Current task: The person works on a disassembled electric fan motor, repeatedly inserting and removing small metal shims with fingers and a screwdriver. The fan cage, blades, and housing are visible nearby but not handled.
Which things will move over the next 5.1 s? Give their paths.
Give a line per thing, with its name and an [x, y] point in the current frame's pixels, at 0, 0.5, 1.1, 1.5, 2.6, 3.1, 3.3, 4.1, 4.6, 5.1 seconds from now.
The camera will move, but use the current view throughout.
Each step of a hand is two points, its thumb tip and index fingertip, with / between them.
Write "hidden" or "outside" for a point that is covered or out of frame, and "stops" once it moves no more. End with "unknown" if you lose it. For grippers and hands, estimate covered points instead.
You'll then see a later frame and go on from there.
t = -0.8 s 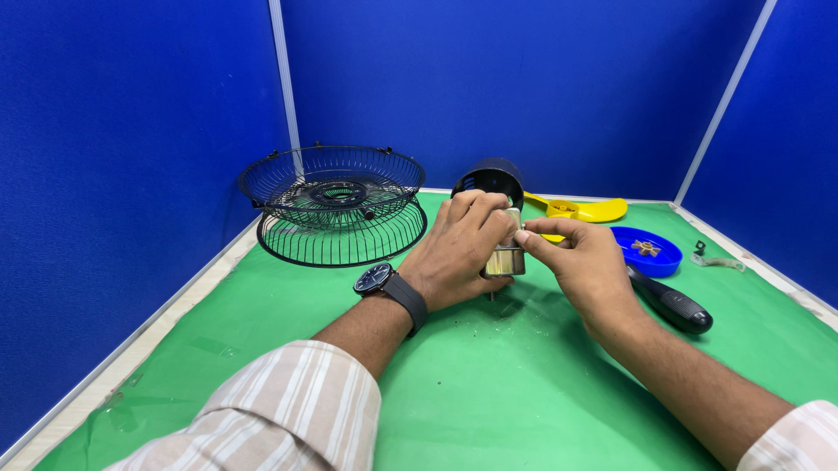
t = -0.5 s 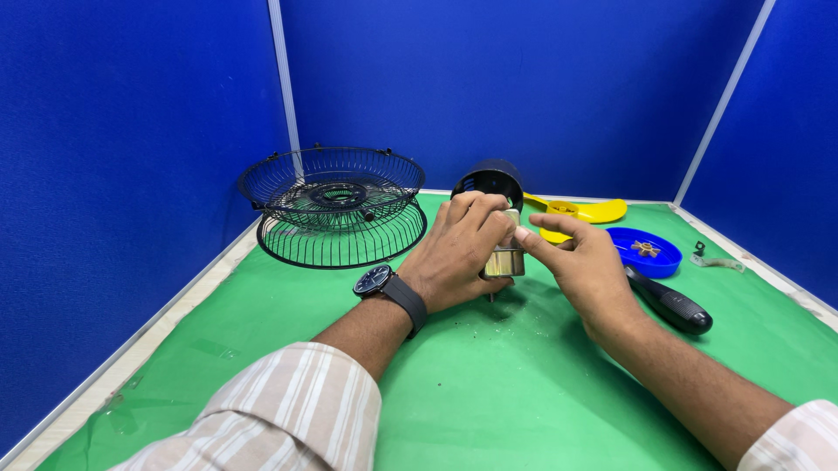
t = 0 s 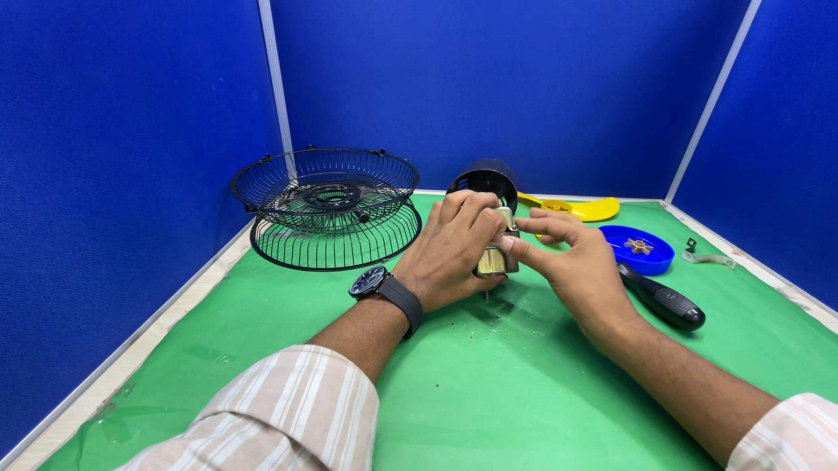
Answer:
metal fan motor: [498, 246] [498, 244] [495, 242] [492, 243] [497, 240] [497, 240] [496, 232] [454, 223] [442, 227] [442, 227]
black-handled screwdriver: [640, 285] [640, 285] [640, 285] [640, 285] [640, 285] [640, 285] [640, 285] [623, 278] [547, 240] [533, 250]
black plastic motor housing: [483, 183] [483, 183] [483, 183] [483, 183] [483, 183] [483, 183] [483, 183] [484, 191] [450, 173] [464, 180]
left hand: [500, 282]/[504, 221] [496, 280]/[502, 216] [496, 279]/[501, 216] [495, 278]/[500, 215] [502, 278]/[498, 205] [504, 273]/[495, 221] [505, 262]/[488, 191] [474, 238]/[426, 185] [455, 222]/[415, 184] [456, 222]/[417, 184]
right hand: [505, 240]/[516, 222] [514, 227]/[520, 219] [523, 213]/[516, 219] [503, 233]/[511, 222] [491, 247]/[517, 224] [491, 246]/[511, 218] [518, 228]/[536, 202] [597, 278]/[623, 265] [538, 246]/[531, 229] [523, 256]/[516, 232]

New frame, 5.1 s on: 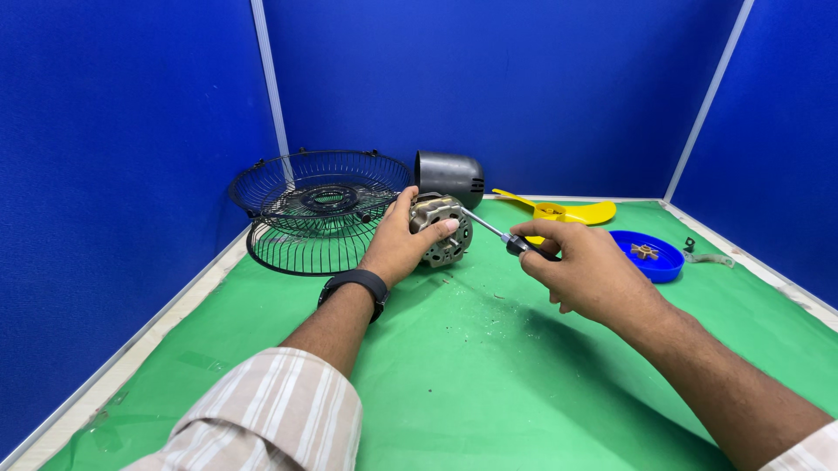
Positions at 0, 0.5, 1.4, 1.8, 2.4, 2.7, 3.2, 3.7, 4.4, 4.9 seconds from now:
black-handled screwdriver: [528, 250] [539, 247] [553, 255] [551, 249] [551, 256] [548, 254] [553, 249] [540, 251] [548, 230] [553, 246]
left hand: [454, 224]/[416, 187] [460, 232]/[418, 186] [468, 240]/[432, 184] [465, 245]/[458, 201] [463, 246]/[432, 178] [460, 247]/[429, 185] [464, 243]/[412, 174] [460, 245]/[424, 184] [459, 251]/[411, 185] [457, 255]/[426, 177]
right hand: [521, 257]/[514, 233] [534, 260]/[523, 230] [543, 265]/[544, 247] [535, 254]/[536, 240] [547, 266]/[549, 256] [537, 251]/[541, 258] [543, 264]/[545, 251] [536, 247]/[532, 267] [550, 245]/[544, 228] [564, 234]/[555, 246]

